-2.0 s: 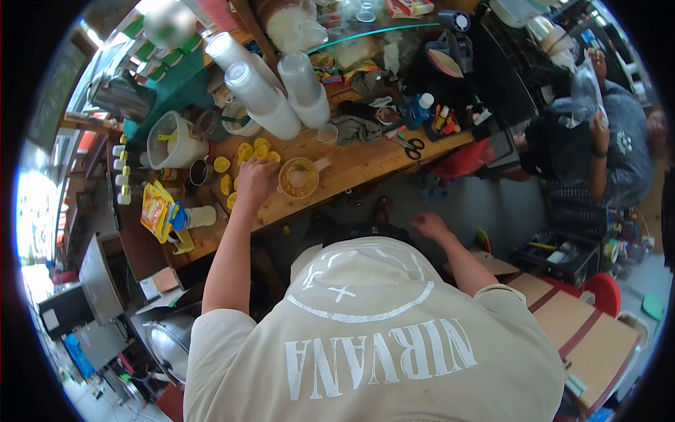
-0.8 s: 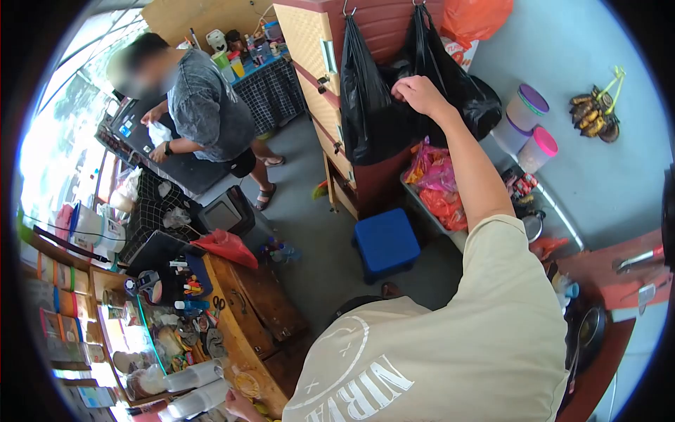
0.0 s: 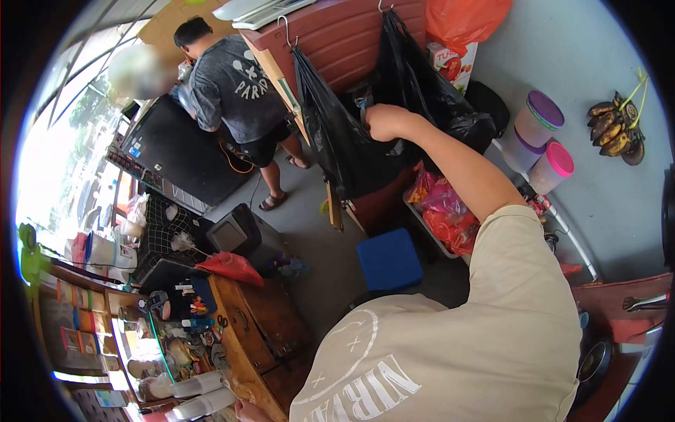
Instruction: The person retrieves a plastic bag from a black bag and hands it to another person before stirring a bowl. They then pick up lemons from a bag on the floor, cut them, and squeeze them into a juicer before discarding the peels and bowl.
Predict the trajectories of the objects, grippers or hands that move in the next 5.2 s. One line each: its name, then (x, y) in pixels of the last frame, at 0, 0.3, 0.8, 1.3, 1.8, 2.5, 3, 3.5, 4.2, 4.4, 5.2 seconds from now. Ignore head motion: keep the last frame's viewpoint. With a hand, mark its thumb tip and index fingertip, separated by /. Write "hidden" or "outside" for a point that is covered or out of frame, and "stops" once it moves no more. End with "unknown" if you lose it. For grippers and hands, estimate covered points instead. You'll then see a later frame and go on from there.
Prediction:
metal spoon: hidden hidden (217, 382) (221, 381) (218, 373) (225, 383) (227, 387) (226, 375) (225, 358) (225, 355) (285, 134)
large black plastic bag: (385, 137) (378, 141) (380, 142) (385, 142) (385, 142) (384, 139) (382, 136) (381, 137) (370, 139) (367, 148) (388, 137)
left hand: (239, 398)/(239, 397) (228, 392)/(229, 392) (224, 393)/(224, 392) (229, 391)/(230, 391) (228, 383)/(228, 383) (234, 393)/(235, 392) (237, 397)/(238, 397) (241, 389)/(241, 387) (235, 371)/(237, 370) (234, 367)/(237, 367) (317, 142)/(312, 140)
right hand: (381, 131)/(378, 129) (356, 132)/(346, 131) (372, 135)/(362, 130) (392, 125)/(394, 118) (368, 131)/(376, 127) (376, 139)/(374, 137) (349, 117)/(343, 110) (368, 127)/(371, 120) (353, 137)/(355, 139) (355, 149)/(360, 148) (372, 118)/(376, 117)

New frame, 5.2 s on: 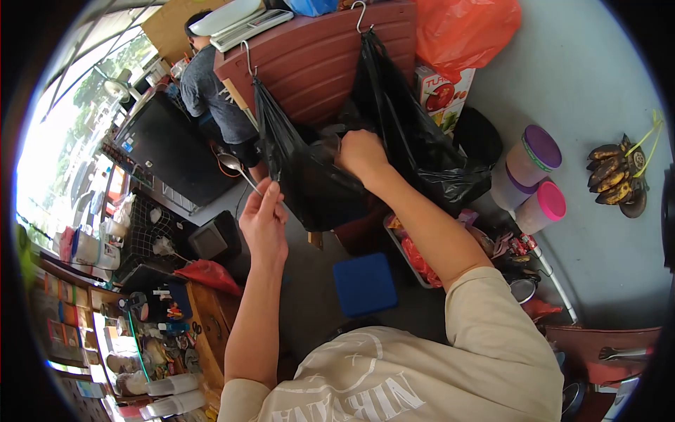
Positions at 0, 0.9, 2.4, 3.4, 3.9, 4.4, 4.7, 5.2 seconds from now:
metal spoon: (243, 174) (256, 175) (225, 167) (219, 178) (230, 179) stops
green packet of plastic bags: hidden hidden hidden (312, 164) (314, 154) (303, 163) (298, 157) (303, 165)
large black plastic bag: (359, 174) (350, 164) (315, 167) (336, 153) (329, 159) (332, 165) (336, 165) (338, 166)
left hand: (273, 185)/(271, 179) (281, 169)/(249, 148) (270, 170)/(263, 144) (270, 175)/(255, 143) (274, 173)/(257, 141) (275, 173)/(258, 144) (272, 173)/(255, 145) (271, 172)/(254, 147)
right hand: (341, 153)/(348, 151) (312, 152)/(308, 143) (301, 137)/(301, 130) (333, 163)/(340, 163) (338, 154)/(335, 140) (311, 172)/(315, 161) (311, 171)/(307, 167) (314, 174)/(320, 173)

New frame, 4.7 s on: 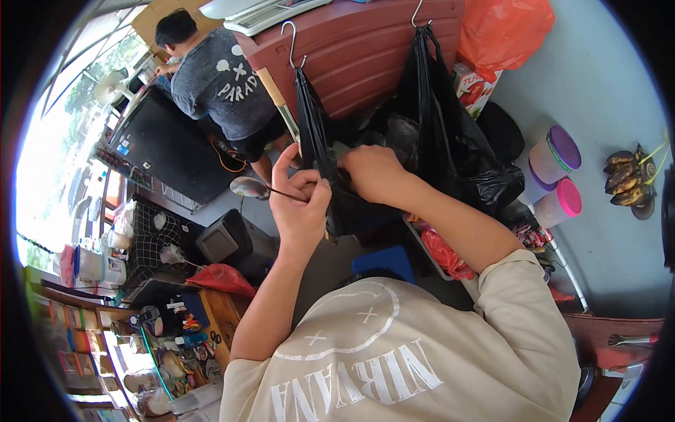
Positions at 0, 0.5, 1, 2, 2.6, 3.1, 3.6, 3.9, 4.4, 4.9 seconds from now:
metal spoon: (269, 190) (268, 190) (274, 182) (271, 178) (270, 181) (282, 178) (282, 177) (280, 176) (295, 171) (305, 169)
green packet of plastic bags: (340, 160) (343, 169) hidden hidden (354, 161) (362, 168) (361, 173) (354, 173) (357, 169) (357, 169)
left hand: (323, 183)/(298, 149) (320, 182)/(294, 151) (325, 177)/(299, 148) (330, 174)/(304, 145) (326, 176)/(299, 147) (333, 175)/(307, 145) (331, 176)/(305, 143) (330, 177)/(305, 143) (332, 174)/(306, 142) (335, 173)/(308, 140)
right hand: (357, 177)/(350, 171) (357, 179)/(360, 176) (352, 167)/(352, 164) (346, 170)/(345, 169) (359, 165)/(368, 159) (365, 167)/(362, 151) (365, 168)/(358, 157) (363, 165)/(362, 161) (359, 159)/(361, 154) (358, 164)/(359, 163)

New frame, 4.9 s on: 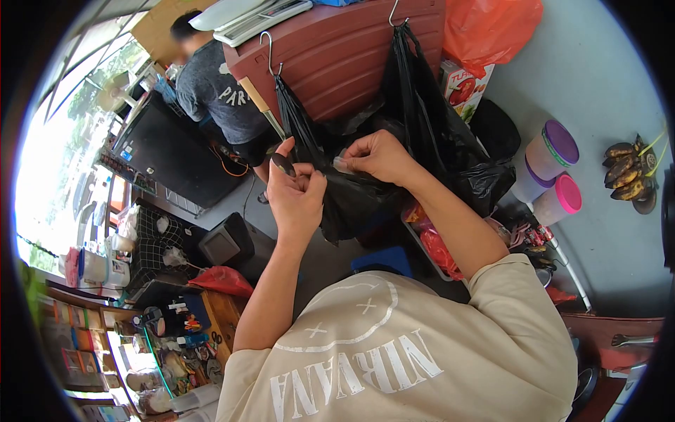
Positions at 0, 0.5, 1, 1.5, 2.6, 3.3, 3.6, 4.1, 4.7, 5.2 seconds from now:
metal spoon: (289, 171) (298, 166) (308, 158) (290, 146) (297, 118) (142, 239) (176, 317) (216, 404) (207, 373) (227, 410)
small clear plastic bag: (344, 165) (350, 159) (354, 154) (366, 152) (350, 148) (242, 234) (226, 274) (187, 221) (171, 163) (167, 173)
left hand: (317, 174)/(292, 143) (315, 168)/(300, 143) (321, 154)/(312, 144) (314, 160)/(309, 153) (335, 128)/(338, 130) (192, 227)/(204, 219) (190, 334)/(189, 327) (222, 410)/(228, 410) (213, 379)/(218, 377) (234, 413)/(233, 413)
right hand: (343, 165)/(345, 164) (347, 148)/(344, 154) (356, 155)/(364, 156) (365, 138)/(376, 142) (359, 163)/(360, 155) (267, 220)/(248, 183) (216, 263)/(208, 263) (187, 218)/(186, 215) (171, 162)/(173, 161) (162, 188)/(161, 191)

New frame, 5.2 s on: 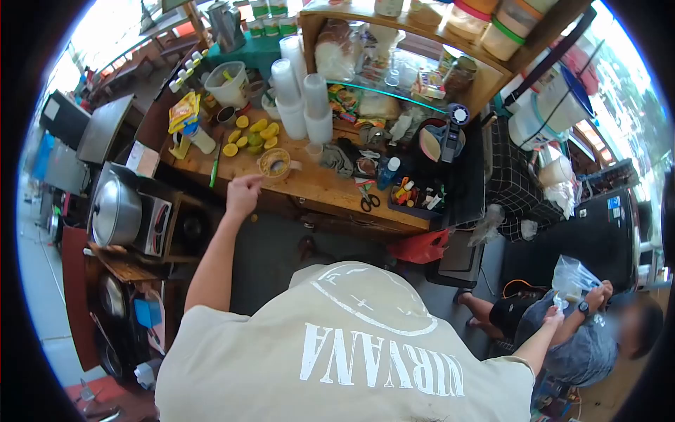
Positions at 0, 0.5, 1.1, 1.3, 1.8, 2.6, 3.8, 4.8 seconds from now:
metal spoon: (268, 172) (271, 157) (270, 158) (269, 157) (273, 162) (272, 158) hidden hidden
left hand: (259, 182)/(260, 177) (260, 156)/(262, 158) (263, 153)/(267, 153) (261, 149)/(263, 151) (265, 154)/(265, 156) (267, 160)/(264, 162) (270, 148)/(269, 149) (265, 152)/(265, 154)
right hand: (554, 282)/(554, 275) (564, 301)/(563, 299) (562, 310)/(561, 310) (567, 301)/(565, 302) (567, 285)/(565, 286) (430, 313)/(431, 311) (297, 173)/(301, 156) (296, 175)/(299, 156)

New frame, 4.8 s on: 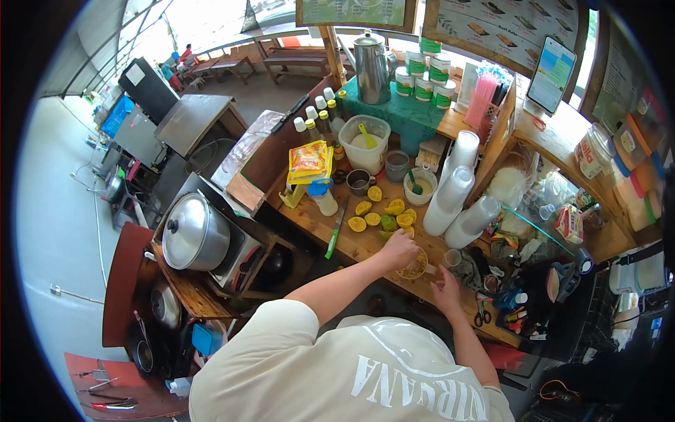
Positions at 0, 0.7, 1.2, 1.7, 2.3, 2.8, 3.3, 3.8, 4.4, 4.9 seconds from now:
metal spoon: hidden (418, 260) (422, 256) (421, 261) (421, 261) (423, 257) (420, 253) (389, 236) (401, 247) (401, 247)
left hand: (409, 254)/(408, 255) (408, 255)/(415, 257) (415, 246)/(418, 248) (416, 247)/(420, 250) (420, 247)/(425, 249) (418, 245)/(420, 246) (412, 244)/(414, 244) (384, 243)/(384, 240) (392, 239)/(388, 228) (385, 212)/(373, 207)
right hand: (433, 286)/(441, 266) (430, 282)/(437, 266) (435, 274)/(439, 264) (435, 276)/(438, 270) (433, 280)/(437, 277) (431, 281)/(437, 279) (429, 284)/(436, 281) (424, 290)/(433, 288) (425, 299)/(432, 296) (446, 316)/(449, 316)

